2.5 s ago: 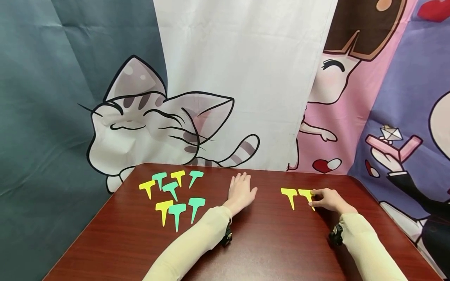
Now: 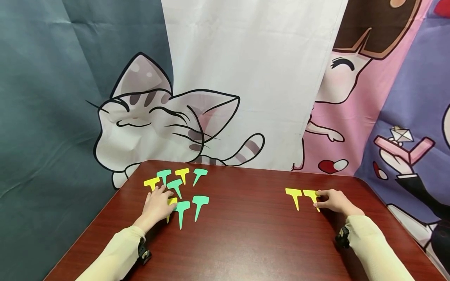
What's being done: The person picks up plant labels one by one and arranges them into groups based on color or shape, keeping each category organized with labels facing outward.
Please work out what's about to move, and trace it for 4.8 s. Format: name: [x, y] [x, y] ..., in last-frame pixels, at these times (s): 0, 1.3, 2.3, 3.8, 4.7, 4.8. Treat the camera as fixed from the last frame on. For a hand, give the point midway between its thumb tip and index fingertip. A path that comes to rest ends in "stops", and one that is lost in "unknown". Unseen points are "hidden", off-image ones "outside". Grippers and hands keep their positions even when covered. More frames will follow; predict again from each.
yellow T-shaped plant label: [172, 203] [169, 203] [169, 203] [172, 197] [192, 191] [194, 191]
left hand: [172, 200] [163, 212] [160, 212] [161, 208] [180, 202] [184, 202]

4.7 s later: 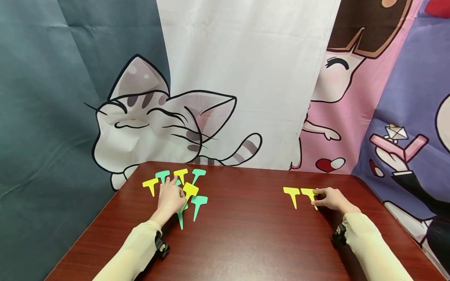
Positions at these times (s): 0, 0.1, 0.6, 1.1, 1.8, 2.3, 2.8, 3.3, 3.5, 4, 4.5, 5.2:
yellow T-shaped plant label: [190, 191] [192, 191] [207, 190] [220, 190] [236, 188] [247, 188] [257, 190] [264, 190] [266, 191] [271, 191] [276, 191] [277, 191]
left hand: [178, 202] [182, 202] [195, 201] [212, 201] [230, 198] [240, 197] [251, 197] [259, 196] [262, 195] [268, 196] [273, 197] [275, 198]

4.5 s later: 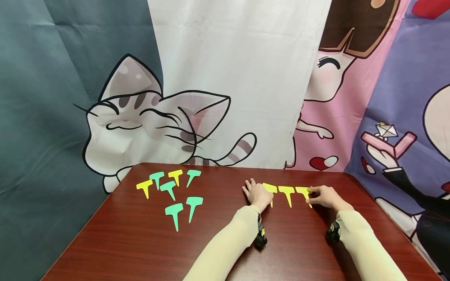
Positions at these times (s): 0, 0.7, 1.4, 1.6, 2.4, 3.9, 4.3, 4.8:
left hand: [268, 196] [270, 197] [268, 197] [265, 194] [254, 181] [207, 178] [196, 179] [177, 182]

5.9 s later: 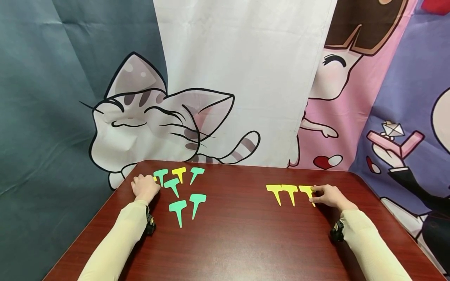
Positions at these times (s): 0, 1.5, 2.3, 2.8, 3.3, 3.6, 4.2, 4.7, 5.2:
left hand: [152, 187] [144, 187] [142, 188] [142, 188] [144, 188] [144, 188] [146, 186] [148, 189] [153, 187]

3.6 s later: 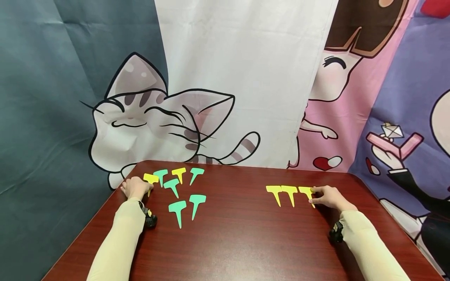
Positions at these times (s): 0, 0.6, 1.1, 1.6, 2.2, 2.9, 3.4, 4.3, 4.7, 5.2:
yellow T-shaped plant label: [151, 180] [152, 179] [154, 178] [157, 178] [173, 176] [194, 174] [205, 176] [225, 182] [232, 184] [241, 185]
left hand: [144, 188] [145, 186] [148, 190] [152, 187] [165, 188] [186, 186] [200, 188] [220, 192] [227, 193] [237, 194]

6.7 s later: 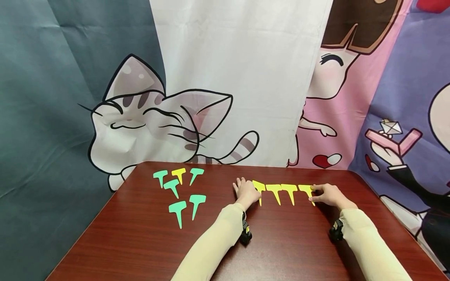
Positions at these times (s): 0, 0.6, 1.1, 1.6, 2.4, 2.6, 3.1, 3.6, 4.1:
left hand: [256, 194] [257, 196] [255, 195] [247, 187] [221, 176] [214, 175] [197, 174] [185, 172] [179, 176]

